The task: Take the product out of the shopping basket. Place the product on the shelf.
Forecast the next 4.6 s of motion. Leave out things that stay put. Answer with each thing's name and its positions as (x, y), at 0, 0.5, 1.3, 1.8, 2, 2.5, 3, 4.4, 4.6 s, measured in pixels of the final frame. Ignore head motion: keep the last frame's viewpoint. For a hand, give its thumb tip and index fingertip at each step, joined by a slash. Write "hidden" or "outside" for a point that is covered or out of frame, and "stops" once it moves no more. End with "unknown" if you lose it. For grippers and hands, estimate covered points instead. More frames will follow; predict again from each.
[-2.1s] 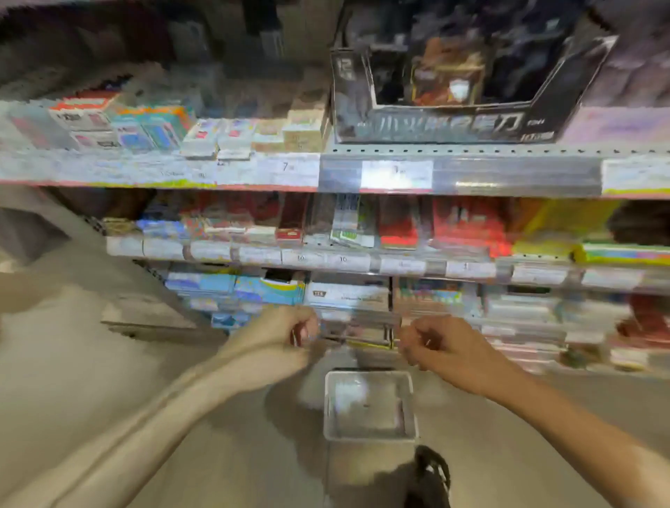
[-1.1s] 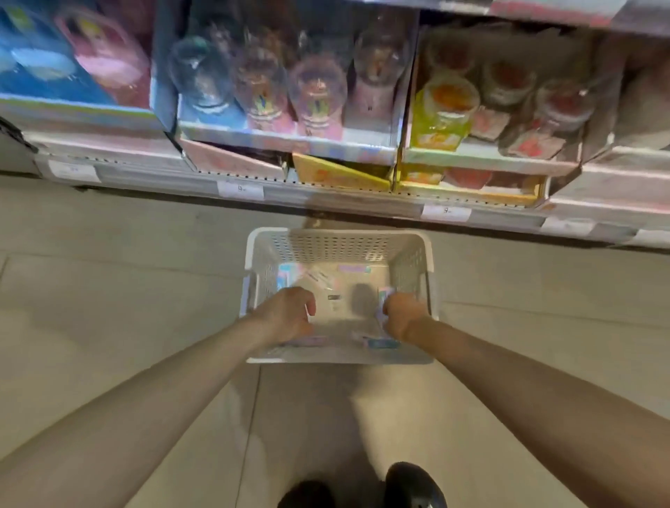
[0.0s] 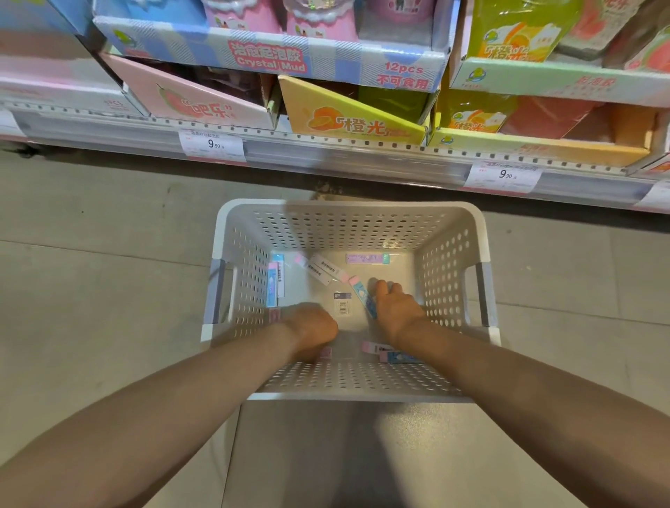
blue lead refill case with pink cap: (398, 357) (398, 357) (398, 357) (398, 357) (398, 357) (384, 349) (375, 286) hidden hidden
left hand: (324, 343)/(318, 339) (309, 328)/(312, 320) (292, 332)/(290, 328) (363, 334)/(360, 334) (373, 354)/(368, 347) (338, 341)/(339, 332) (319, 280)/(324, 280) unknown
right hand: (389, 315)/(378, 283) (389, 309)/(382, 280) (365, 298)/(358, 280) (412, 339)/(413, 335) (398, 331)/(399, 327) (398, 345)/(390, 320) (364, 289)/(371, 283) unknown

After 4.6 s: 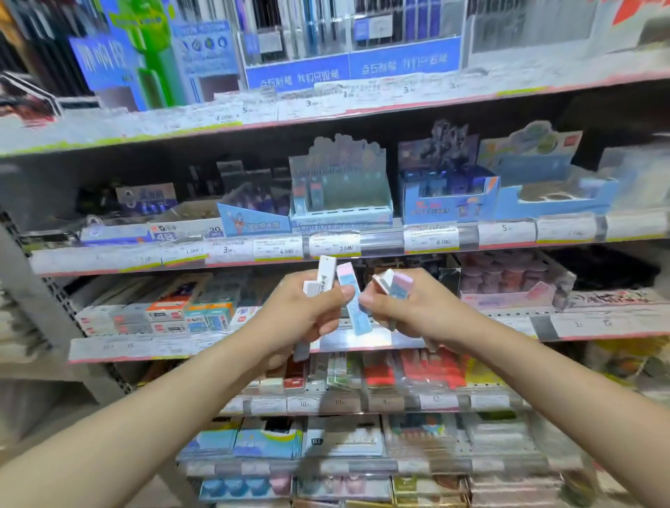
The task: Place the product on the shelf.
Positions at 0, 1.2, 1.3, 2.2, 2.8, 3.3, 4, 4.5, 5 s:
blue lead refill case with pink cap: (353, 299) (334, 189) (323, 192) (309, 189) (314, 194) (316, 198) (309, 192) hidden hidden
blue lead refill case with pink cap: (399, 287) (359, 168) (348, 169) (331, 181) (336, 193) (338, 194) (340, 171) (317, 191) (322, 181)
blue lead refill case with pink cap: (325, 277) (284, 194) (283, 197) (283, 202) (282, 202) (282, 203) (282, 191) (282, 191) (274, 186)
left hand: (353, 288)/(346, 298) (283, 203)/(289, 199) (277, 207)/(292, 185) (276, 204)/(301, 194) (276, 205)/(307, 187) (277, 205)/(305, 187) (281, 194)/(286, 195) (308, 208)/(301, 209) (286, 190)/(286, 198)
right hand: (355, 294)/(370, 310) (334, 173)/(348, 180) (326, 172)/(331, 165) (312, 182)/(311, 171) (316, 194)/(316, 184) (326, 197)/(326, 193) (316, 175)/(332, 182) (292, 195)/(303, 197) (311, 179)/(329, 161)

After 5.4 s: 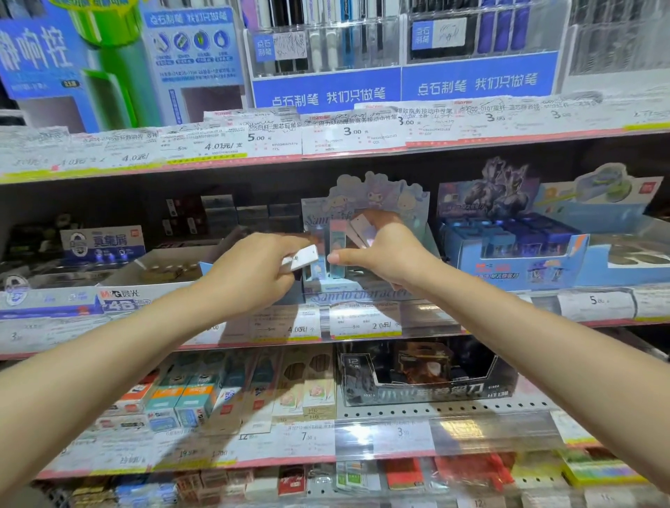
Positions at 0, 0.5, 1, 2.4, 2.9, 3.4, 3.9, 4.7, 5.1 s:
pink and lilac lead refill case: hidden hidden hidden (361, 253) (349, 257) (362, 223) (363, 226) (356, 242) hidden
blue lead refill case with pink cap: (300, 259) (301, 254) (300, 251) (322, 233) (291, 235) (305, 240) (314, 265) (309, 257) (315, 239)
left hand: (290, 264)/(317, 259) (284, 261)/(309, 256) (281, 259)/(298, 260) (355, 264)/(352, 250) (332, 251)/(309, 262) (322, 248)/(320, 245) (300, 266)/(350, 232) (291, 260)/(336, 238) (303, 249)/(325, 245)
right hand: (325, 250)/(348, 214) (331, 267)/(346, 228) (328, 271)/(335, 223) (349, 241)/(355, 266) (373, 223)/(370, 240) (380, 208)/(375, 193) (365, 205)/(361, 187) (366, 228)/(364, 240) (354, 236)/(357, 236)

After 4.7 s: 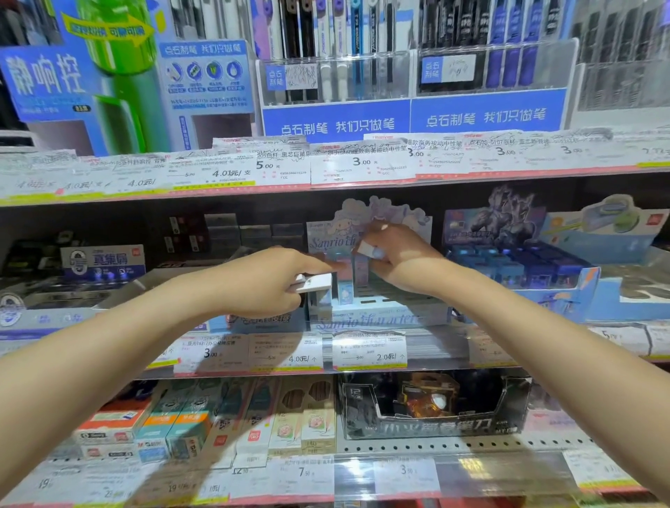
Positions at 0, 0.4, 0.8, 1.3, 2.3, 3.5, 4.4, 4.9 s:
lilac lead refill case with teal cap: hidden hidden (372, 271) (351, 266) (368, 255) (362, 273) hidden hidden
pink and lilac lead refill case: hidden hidden hidden (428, 299) hidden hidden (370, 272) (382, 235)
blue lead refill case with pink cap: (313, 283) (320, 265) (333, 235) (311, 246) (322, 294) (322, 286) (331, 252) (328, 238)
pink and lilac lead refill case: hidden hidden hidden hidden hidden hidden (316, 261) (313, 245)
left hand: (295, 286)/(341, 264) (308, 275)/(330, 271) (369, 259)/(350, 262) (333, 252)/(309, 260) (299, 290)/(353, 259) (301, 281)/(358, 270) (375, 283)/(361, 287) (327, 251)/(316, 267)
right hand: (371, 254)/(369, 266) (360, 264)/(363, 262) (340, 292)/(340, 286) (372, 245)/(365, 268) (366, 243)/(361, 230) (382, 256)/(355, 251) (372, 259)/(350, 240) (374, 235)/(382, 199)

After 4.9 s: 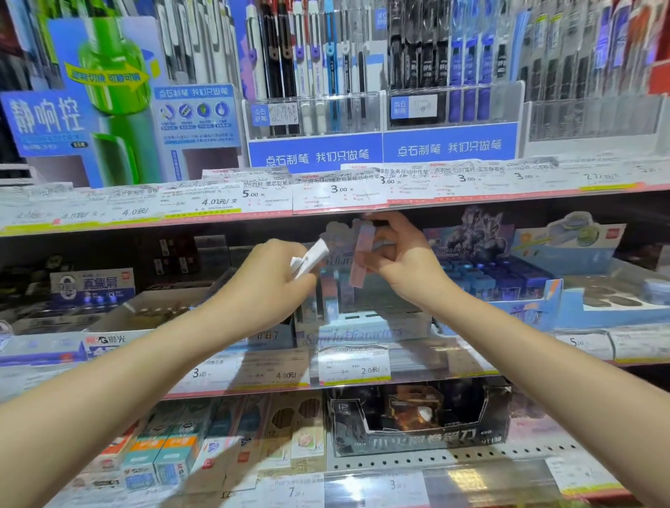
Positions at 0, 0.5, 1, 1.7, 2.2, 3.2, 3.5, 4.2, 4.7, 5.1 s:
pink and lilac lead refill case: (362, 255) (348, 282) (349, 292) hidden hidden hidden hidden hidden hidden hidden
blue lead refill case with pink cap: (311, 259) (306, 298) (305, 298) (321, 285) (331, 280) (347, 284) (348, 290) (349, 297) stops
pink and lilac lead refill case: (297, 265) hidden hidden (302, 287) (264, 273) hidden hidden (299, 288) (322, 293) (324, 281)
pink and lilac lead refill case: hidden hidden hidden hidden (251, 333) hidden hidden hidden (276, 356) (253, 336)
left hand: (310, 271)/(300, 286) (293, 303)/(324, 296) (290, 301)/(330, 295) (324, 311)/(330, 316) (311, 276)/(307, 284) (291, 298)/(340, 273) (290, 298)/(339, 272) (306, 297)/(315, 256) (326, 331)/(351, 312) (305, 256)/(312, 290)
right hand: (355, 254)/(361, 221) (343, 279)/(343, 258) (359, 268)/(342, 282) (322, 290)/(312, 274) (345, 286)/(344, 277) (344, 279)/(347, 261) (347, 281)/(347, 274) (366, 262)/(356, 251) (316, 298)/(316, 286) (346, 289)/(361, 280)

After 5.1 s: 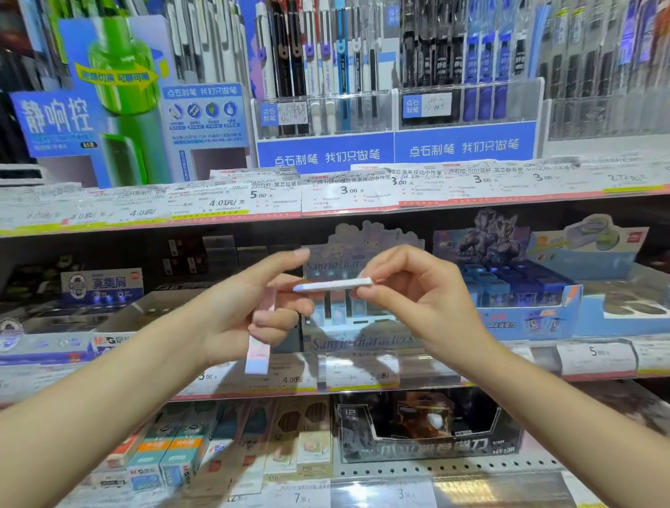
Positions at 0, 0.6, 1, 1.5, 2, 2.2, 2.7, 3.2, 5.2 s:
pink and lilac lead refill case: (333, 285) (350, 306) (362, 288) (360, 301) stops
pink and lilac lead refill case: (260, 340) hidden hidden hidden hidden hidden (308, 301) (342, 282) (374, 288)
left hand: (313, 259)/(321, 293) (334, 279)/(343, 285) (307, 313)/(342, 276) (299, 307)/(347, 278) (298, 308)/(340, 284) (306, 263)/(313, 279) (309, 244)/(299, 266) (339, 295)/(336, 292) (312, 323)/(367, 282)
right hand: (355, 293)/(372, 285) (344, 304)/(334, 265) (362, 280)/(359, 259) (364, 285)/(358, 283) (388, 297)/(355, 293) (389, 286)/(365, 259) (314, 317)/(312, 301) (348, 276)/(348, 250) (402, 286)/(371, 274)

